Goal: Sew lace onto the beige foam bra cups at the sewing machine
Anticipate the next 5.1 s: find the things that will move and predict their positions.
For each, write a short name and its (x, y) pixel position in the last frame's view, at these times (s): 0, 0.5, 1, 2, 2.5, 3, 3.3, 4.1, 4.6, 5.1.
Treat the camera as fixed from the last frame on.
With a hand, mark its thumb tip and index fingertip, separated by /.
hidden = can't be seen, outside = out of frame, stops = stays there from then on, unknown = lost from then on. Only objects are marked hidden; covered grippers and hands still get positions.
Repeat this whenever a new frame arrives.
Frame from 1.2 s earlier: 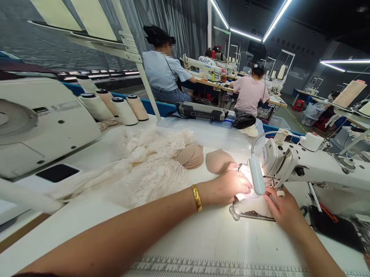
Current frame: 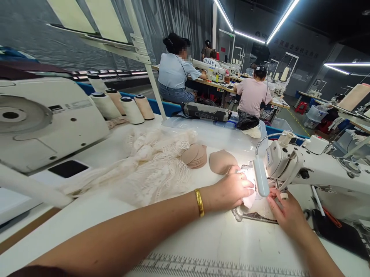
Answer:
lace-covered beige bra cup: (255, 199) (253, 191) (249, 177) (247, 172) stops
beige foam bra cup: hidden hidden hidden hidden hidden hidden hidden hidden (198, 158) (216, 196)
cream lace piece: hidden hidden hidden hidden (174, 182) (205, 238) (228, 243) (225, 234) (221, 225) (222, 228)
left hand: (240, 196)/(247, 197) (245, 206)/(240, 211) (251, 191)/(247, 194) (162, 197)/(164, 201) (172, 186)/(167, 192) (187, 230)/(191, 227) (209, 202)/(207, 202) (232, 222)/(216, 224) (195, 158)/(198, 154) (212, 180)/(212, 182)
right hand: (271, 198)/(267, 197) (263, 210)/(257, 214) (264, 201)/(258, 201) (251, 224)/(244, 224) (228, 234)/(221, 239) (229, 230)/(229, 200) (245, 223)/(246, 232) (244, 216)/(243, 220) (244, 201)/(247, 199) (258, 198)/(249, 196)

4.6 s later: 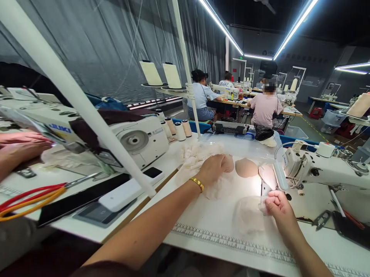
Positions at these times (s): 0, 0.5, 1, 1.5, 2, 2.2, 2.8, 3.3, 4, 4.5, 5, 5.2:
beige foam bra cup: (227, 163) (246, 189) (244, 220) (252, 195) (258, 194) (259, 194) (261, 194) (268, 200) (271, 200) (265, 198) (263, 210) (262, 226)
cream lace piece: (250, 215) (252, 216) (255, 225) (260, 195) (255, 183) (255, 183) (256, 183) (268, 202) (270, 203) (265, 202) (253, 210) (250, 218)
left hand: (225, 163)/(227, 160) (242, 177)/(242, 179) (268, 240)/(277, 214) (255, 202)/(254, 205) (263, 205)/(258, 209) (264, 204)/(260, 208) (267, 204)/(265, 208) (270, 197)/(268, 198) (271, 193)/(267, 196) (261, 197)/(268, 197) (257, 233)/(261, 249) (260, 213)/(262, 209)
right hand: (266, 196)/(269, 196) (278, 192)/(270, 193) (263, 217)/(260, 201) (273, 203)/(264, 200) (281, 206)/(270, 206) (280, 209)/(269, 210) (281, 209)/(271, 207) (281, 201)/(277, 205) (283, 201)/(276, 199) (276, 200)/(272, 191) (276, 213)/(278, 197) (272, 235)/(276, 212)

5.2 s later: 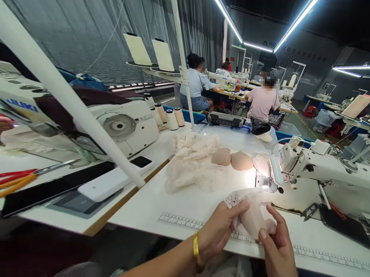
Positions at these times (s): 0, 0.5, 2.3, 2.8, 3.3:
beige foam bra cup: (254, 218) (256, 214) (263, 202) (266, 206) (269, 204)
cream lace piece: (243, 211) (245, 212) (263, 220) (267, 220) (269, 215)
left hand: (254, 206)/(255, 202) (255, 197)/(255, 196) (255, 207)/(255, 214) unknown
right hand: (263, 226)/(268, 205) (268, 219)/(273, 202) (275, 192)/(266, 197) (277, 195)/(268, 196) (279, 195)/(270, 195)

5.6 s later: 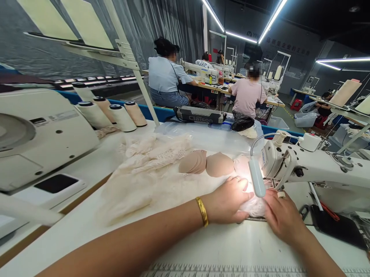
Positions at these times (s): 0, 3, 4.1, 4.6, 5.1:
beige foam bra cup: (253, 202) (247, 186) (234, 175) (237, 176) (239, 176)
cream lace piece: (253, 207) (245, 181) (229, 175) (231, 176) (231, 178)
left hand: (246, 212)/(247, 204) (248, 198)/(244, 202) (228, 203)/(236, 207) (248, 201)/(246, 207) (254, 200)/(252, 199)
right hand: (268, 206)/(259, 196) (267, 204)/(259, 206) (264, 201)/(258, 201) stops

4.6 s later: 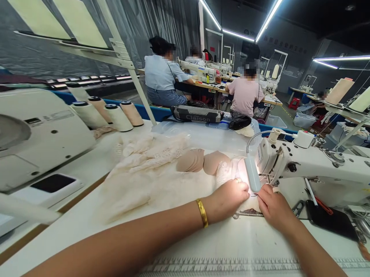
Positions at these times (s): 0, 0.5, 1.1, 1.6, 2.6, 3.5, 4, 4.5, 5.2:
beige foam bra cup: (234, 174) (236, 174) (222, 229) hidden hidden hidden hidden hidden hidden
cream lace piece: (228, 174) (228, 175) (220, 220) hidden hidden hidden hidden hidden hidden
stack of cream lace pieces: (142, 194) (142, 194) (142, 194) (158, 202) (182, 237) (205, 236) (200, 261) outside outside
cream lace piece: hidden hidden hidden hidden hidden (204, 243) (219, 243) stops
black thread snips: (298, 208) (298, 208) (298, 208) (298, 208) hidden (249, 219) (253, 215) (255, 219) (263, 250)
left hand: (245, 198)/(243, 203) (250, 196)/(249, 195) outside (154, 211)/(163, 197) (193, 209)/(193, 200) (206, 230)/(221, 197) (205, 263)/(220, 256) (197, 261)/(214, 258) (198, 262)/(209, 263)
right hand: (261, 197)/(256, 199) (261, 198)/(255, 198) (230, 254)/(219, 260) unknown

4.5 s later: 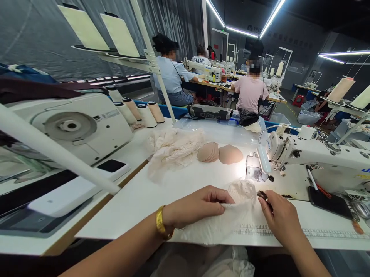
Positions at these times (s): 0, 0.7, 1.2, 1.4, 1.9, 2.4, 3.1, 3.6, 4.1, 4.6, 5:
stack of cream lace pieces: (211, 225) (213, 227) (209, 227) (211, 228) (197, 202) (176, 171) stops
cream lace piece: (243, 193) (243, 193) (243, 193) (243, 193) (243, 193) (246, 202) (229, 209) (240, 205) (249, 217) (247, 213) (242, 189)
black thread snips: (263, 196) (270, 216) (270, 211) (260, 210) (280, 200) (301, 208) stops
beige foam bra cup: hidden hidden hidden hidden hidden (231, 155) (231, 155) (232, 154) (233, 199) (247, 197) (238, 184)
left hand: (225, 216)/(235, 217) (225, 216)/(232, 219) (221, 217)/(229, 220) (223, 218)/(231, 221) (206, 193)/(214, 192) (232, 216)/(239, 210) (236, 181)/(217, 199) (226, 155)/(232, 152) (230, 196)/(222, 196) (237, 203)/(228, 203) (230, 184)/(235, 175)
right hand: (263, 198)/(263, 203) (268, 218)/(273, 227) (269, 212)/(271, 220) (262, 213)/(263, 222) (281, 204)/(282, 211) (247, 213)/(241, 210) (257, 196)/(251, 202) (250, 185)/(251, 192) (253, 184)/(248, 190) (261, 190)/(259, 193) (254, 188)/(247, 192)

